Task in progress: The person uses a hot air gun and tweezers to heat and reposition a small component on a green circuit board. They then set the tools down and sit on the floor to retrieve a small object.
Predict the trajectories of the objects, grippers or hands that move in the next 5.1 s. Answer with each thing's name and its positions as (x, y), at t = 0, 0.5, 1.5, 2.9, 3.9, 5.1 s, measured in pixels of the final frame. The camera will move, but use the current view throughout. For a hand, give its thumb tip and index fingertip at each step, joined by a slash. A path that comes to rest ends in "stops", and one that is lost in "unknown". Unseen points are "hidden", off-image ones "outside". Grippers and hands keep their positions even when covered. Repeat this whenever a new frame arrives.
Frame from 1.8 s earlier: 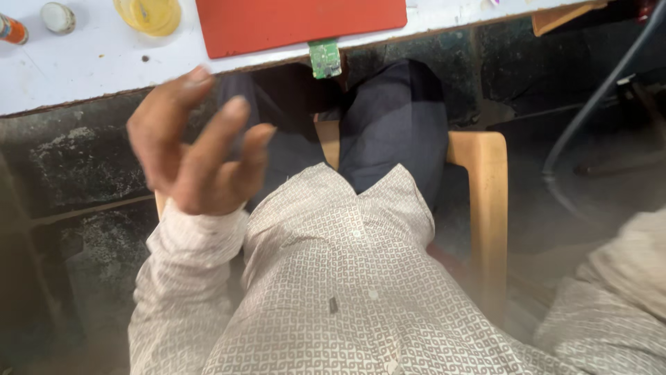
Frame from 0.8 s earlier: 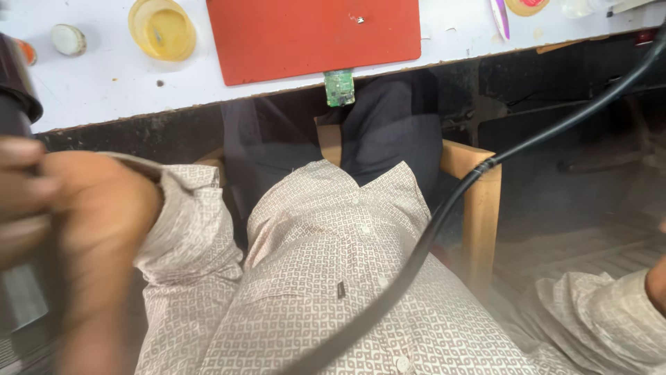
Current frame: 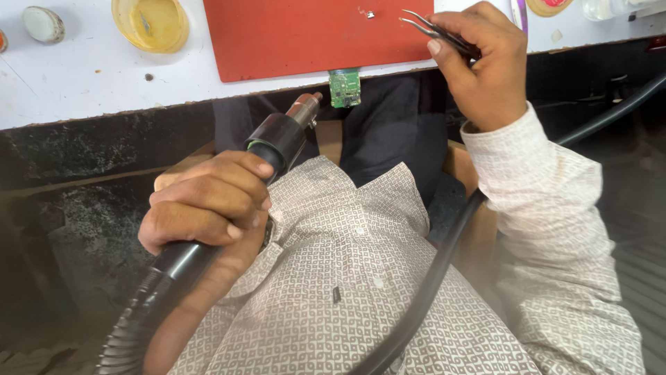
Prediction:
black hot air gun: (265, 154) (244, 129) (298, 154) (308, 131) (297, 120) (295, 115)
curved metal tweezers: (441, 34) (383, 9) (391, 35) (441, 182) (394, 78) (393, 73)
left hand: (276, 212)/(225, 222) (255, 199)/(211, 203) (288, 227)/(278, 219) (306, 188)/(279, 195) (292, 180)/(268, 188) (278, 178)/(264, 184)
right hand: (436, 44)/(435, 25) (377, 14)/(378, 4) (388, 44)/(390, 34) (457, 200)/(450, 185) (381, 77)/(394, 66) (379, 73)/(389, 64)

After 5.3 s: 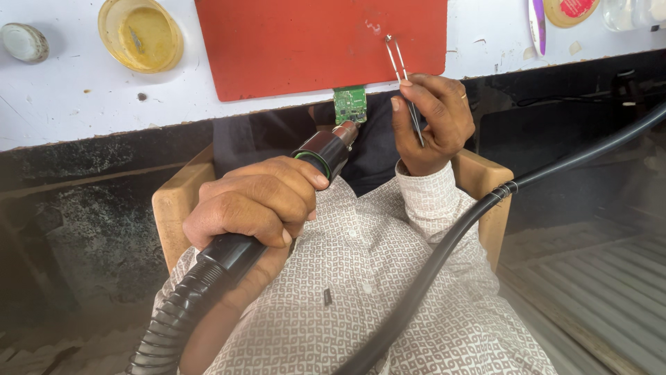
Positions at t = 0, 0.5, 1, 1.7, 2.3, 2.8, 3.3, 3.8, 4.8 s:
black hot air gun: (314, 161) (313, 162) (314, 162) (315, 161) (316, 161) (310, 160) (295, 167) (296, 168) (301, 165)
curved metal tweezers: (407, 92) (415, 88) (415, 88) (423, 82) (425, 81) (422, 120) (377, 178) stops
small silver component: (389, 37) (393, 31) (390, 31) (390, 32) (392, 33) (396, 69) (355, 131) (351, 130) (354, 126)
left hand: (300, 236)/(281, 236) (316, 224)/(284, 232) (311, 208)/(284, 217) (307, 208)/(287, 217) (301, 216)/(286, 225) (303, 228)/(282, 241) (289, 251)/(271, 257) (284, 246)/(272, 260) (283, 258)/(276, 258)
right hand: (393, 94)/(404, 86) (401, 90)/(413, 80) (402, 91)/(413, 79) (410, 85)/(422, 71) (413, 81)/(424, 68) (413, 119)/(421, 109) (366, 175)/(377, 171) (361, 176)/(370, 170) (361, 170)/(372, 166)

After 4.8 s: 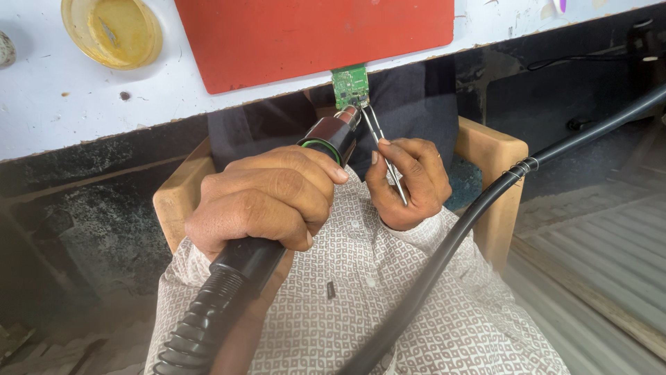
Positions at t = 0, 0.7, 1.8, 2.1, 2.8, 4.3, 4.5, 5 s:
right hand: (374, 148)/(385, 144) (372, 148)/(383, 141) (375, 150)/(385, 142) (373, 149)/(386, 143) (372, 151)/(383, 144) (380, 145)/(386, 140) (380, 144)/(386, 141) (392, 153)/(399, 151)

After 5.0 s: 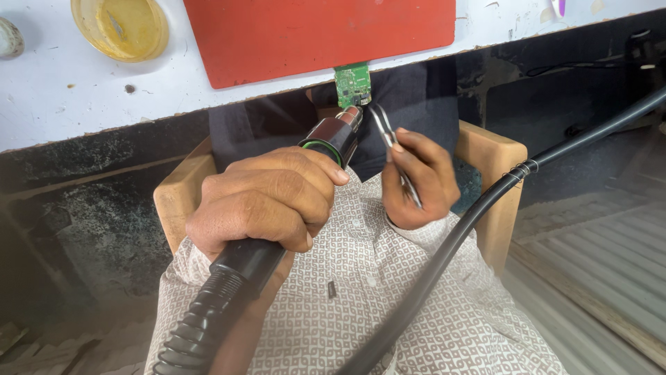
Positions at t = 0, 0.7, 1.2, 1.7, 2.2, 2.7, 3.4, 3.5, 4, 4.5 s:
black hot air gun: (323, 147) (330, 155) (328, 150) (332, 151) (335, 153) (334, 150) (336, 150) (336, 150) (335, 147) (337, 145)
curved metal tweezers: (396, 154) (420, 131) (424, 99) stops
left hand: (316, 230)/(304, 242) (336, 221)/(310, 235) (334, 218)/(308, 234) (339, 222)/(311, 233) stops
right hand: (391, 149)/(399, 147) (418, 134)/(420, 119) (404, 103)/(412, 94) (401, 106)/(407, 95) (402, 106)/(408, 96) (400, 108)/(406, 98) (401, 108)/(408, 99) (403, 107)/(410, 98) stops

